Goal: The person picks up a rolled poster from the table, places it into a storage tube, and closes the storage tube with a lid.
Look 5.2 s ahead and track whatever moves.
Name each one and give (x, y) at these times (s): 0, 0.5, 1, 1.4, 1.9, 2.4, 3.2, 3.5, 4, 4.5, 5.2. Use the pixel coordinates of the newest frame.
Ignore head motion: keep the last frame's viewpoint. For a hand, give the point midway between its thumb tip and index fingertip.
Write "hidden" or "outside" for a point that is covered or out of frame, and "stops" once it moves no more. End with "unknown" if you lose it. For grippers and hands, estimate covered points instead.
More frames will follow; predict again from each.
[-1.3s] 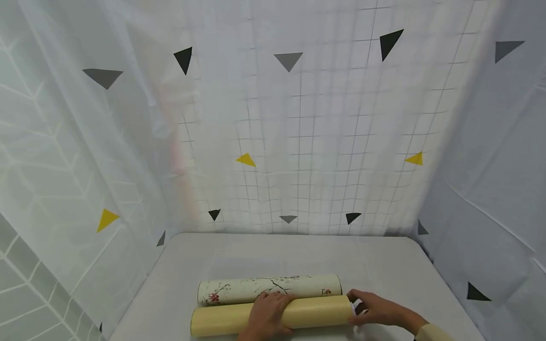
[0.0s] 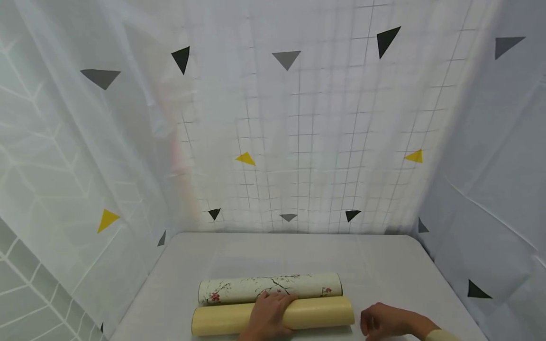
round gold lid: hidden (367, 337) (366, 331) (363, 323) (360, 309) (359, 302) (356, 293) (357, 289) (355, 299) hidden hidden
right hand: (372, 335) (373, 335) (364, 318) (362, 326) (357, 307) (356, 305) (353, 294) (353, 285) (351, 281) (353, 285) (351, 287)

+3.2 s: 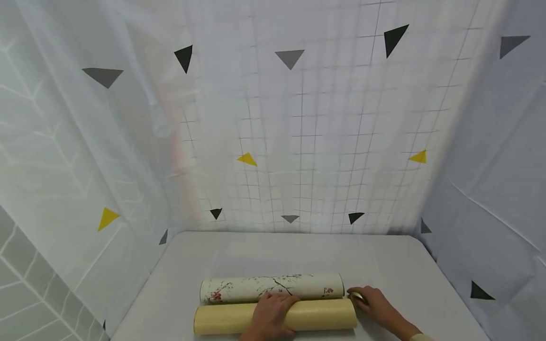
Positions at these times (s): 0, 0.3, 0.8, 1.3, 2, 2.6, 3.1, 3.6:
right hand: (354, 298) (355, 290) (352, 286) (355, 290) (353, 291) (347, 294) (348, 292) (351, 292)

